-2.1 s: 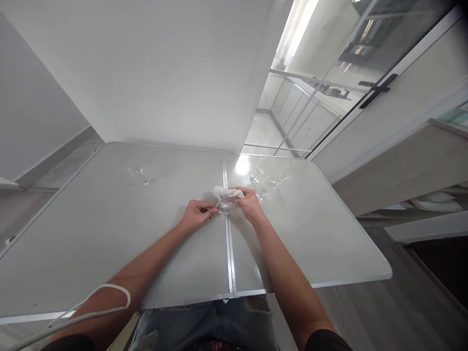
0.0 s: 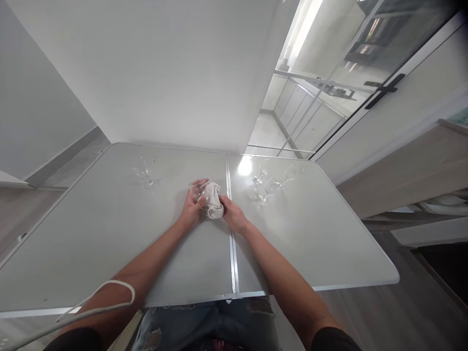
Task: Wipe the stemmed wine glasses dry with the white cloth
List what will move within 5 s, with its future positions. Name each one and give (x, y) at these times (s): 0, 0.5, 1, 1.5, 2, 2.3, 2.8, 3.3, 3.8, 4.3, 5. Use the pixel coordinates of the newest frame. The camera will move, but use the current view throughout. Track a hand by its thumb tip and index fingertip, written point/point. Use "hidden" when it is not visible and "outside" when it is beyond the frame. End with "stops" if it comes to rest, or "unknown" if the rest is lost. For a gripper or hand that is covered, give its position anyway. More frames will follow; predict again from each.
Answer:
white cloth: (214, 201) (218, 213) (222, 204) (226, 197) (225, 202) (224, 198) (224, 199) (220, 205) (219, 211) (276, 239) (290, 205)
clear stemmed wine glass: (206, 199) (208, 197) (206, 197) (202, 192) (205, 198) (205, 199) (203, 197) (204, 193) (215, 203) (282, 224) (286, 193)
left hand: (207, 197)/(205, 183) (206, 204)/(211, 188) (209, 203)/(209, 188) (209, 201)/(200, 184) (215, 208)/(204, 189) (216, 210)/(205, 191) (214, 208)/(202, 189) (214, 204)/(204, 185) (220, 217)/(219, 195) (193, 190)/(197, 191) (111, 182)/(104, 175)
right hand: (221, 198)/(213, 205) (212, 209)/(215, 214) unknown

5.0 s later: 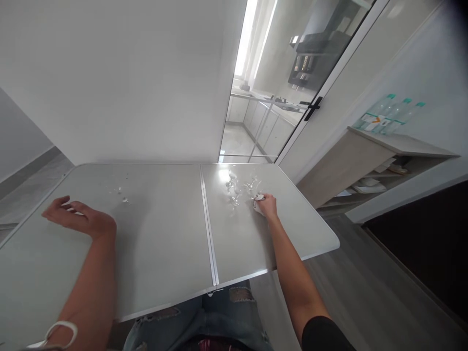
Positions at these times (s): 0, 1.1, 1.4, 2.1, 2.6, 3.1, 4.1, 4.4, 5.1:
white cloth: (258, 203) (205, 198) (197, 196) (193, 206) (196, 208) (197, 207) (194, 211) (194, 210) (205, 196)
clear stemmed wine glass: (118, 192) (182, 200) (186, 202) (184, 208) (186, 208) (187, 208) (186, 211) (186, 210) (188, 201)
left hand: (80, 205)/(72, 199) (179, 207)/(177, 198) (185, 213)/(184, 203) (188, 218)/(189, 208) (188, 217)/(190, 207) (188, 216)/(189, 206) (188, 219)/(189, 218) (187, 216)/(188, 218) (187, 211)/(188, 206)
right hand: (256, 198)/(256, 199) (211, 196)/(211, 192) (201, 203)/(198, 192) (194, 208)/(192, 196) (199, 197)/(197, 193) (198, 202)/(198, 195) (197, 202)/(196, 193) (200, 201)/(197, 193) (216, 192)/(215, 185)

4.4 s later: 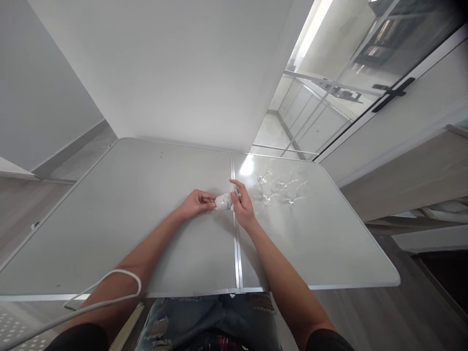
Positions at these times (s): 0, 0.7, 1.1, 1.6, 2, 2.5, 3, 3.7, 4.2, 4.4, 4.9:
white cloth: (225, 201) (239, 188) (225, 187) (223, 192) (226, 192) (227, 206) (233, 198) (215, 216) (215, 213) (223, 208) (224, 196)
clear stemmed wine glass: (222, 202) (225, 193) (225, 197) (224, 198) (222, 193) (224, 202) (225, 199) (212, 194) (212, 192) (216, 195) (223, 193)
left hand: (217, 206)/(216, 207) (217, 201)/(217, 195) (220, 203)/(221, 198) (220, 208)/(213, 204) (217, 196)/(204, 191) (220, 211)/(214, 204) (223, 207)/(216, 195) (210, 196)/(213, 179) (208, 191)/(212, 179) (215, 196)/(218, 180) (213, 194)/(225, 193)
right hand: (233, 192)/(230, 182) (253, 185)/(251, 177) (242, 186)/(230, 185) (222, 202)/(220, 197) (238, 191)/(231, 181) (228, 200)/(223, 192) (236, 190)/(231, 193) (217, 200)/(213, 198) (214, 203)/(215, 196) (227, 193)/(221, 189) (223, 201)/(230, 183)

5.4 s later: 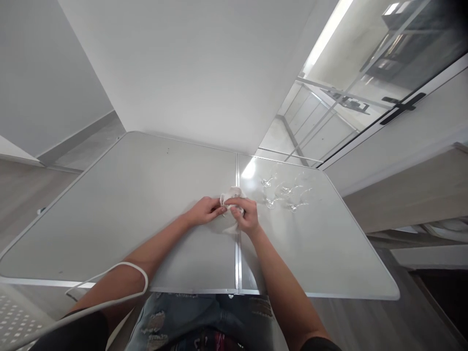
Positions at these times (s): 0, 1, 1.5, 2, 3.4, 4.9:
white cloth: (230, 205) (218, 217) (224, 213) (224, 211) (224, 206) (227, 202)
clear stemmed wine glass: (229, 200) (219, 192) stops
left hand: (227, 211)/(223, 213) (216, 189)/(220, 180) (216, 193)/(217, 181) (216, 193)/(217, 181) (221, 203)/(216, 180) (222, 205)/(217, 183)
right hand: (231, 207)/(225, 204) (222, 202)/(218, 203) (225, 201)/(221, 205) (224, 202)/(221, 204) (227, 198)/(227, 199) (230, 197)/(230, 193)

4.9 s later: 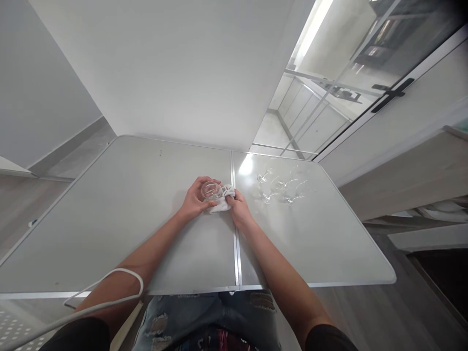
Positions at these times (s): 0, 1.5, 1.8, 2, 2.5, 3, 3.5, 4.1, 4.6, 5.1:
white cloth: (222, 201) (221, 201) (223, 198) (221, 199) (221, 199) (222, 199) (222, 199) (230, 216) (234, 200) (318, 229)
clear stemmed wine glass: (212, 192) (209, 188) (207, 187) (206, 185) (207, 186) (207, 187) (207, 187) (206, 187) (226, 187) (329, 205)
left hand: (217, 205)/(211, 182) (214, 201)/(207, 179) (213, 198)/(204, 177) (212, 196)/(203, 176) (213, 198)/(204, 177) (214, 200)/(206, 179) (213, 199)/(205, 178) (209, 194)/(201, 174) (211, 194)/(212, 178) (219, 196)/(209, 204)
right hand: (226, 195)/(225, 191) (224, 197)/(225, 193) (227, 196)/(228, 191) (225, 197)/(225, 192) (225, 197)/(227, 193) (226, 197)/(226, 193) (226, 197)/(224, 194) (223, 200)/(221, 184) (230, 199)/(228, 201) (320, 207)/(316, 212)

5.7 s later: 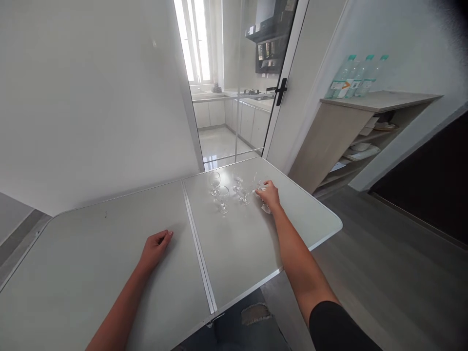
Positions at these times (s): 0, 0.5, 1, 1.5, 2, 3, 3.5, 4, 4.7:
white cloth: (272, 206) (273, 200) (274, 199) (273, 198) (271, 197) hidden hidden (202, 232) (144, 242)
clear stemmed wine glass: (262, 188) (257, 185) (257, 185) (257, 185) (257, 185) hidden hidden (207, 207) (136, 215)
clear stemmed wine glass: (223, 198) (223, 198) (223, 198) (223, 198) (223, 198) (149, 217) (119, 224) stops
left hand: (173, 233)/(163, 244) (168, 234)/(153, 247) (166, 236)/(151, 249) (165, 236)/(150, 249) (184, 232)/(178, 241) (154, 219)/(151, 217) (122, 230)/(120, 229) (123, 233)/(117, 233) (121, 237)/(116, 236)

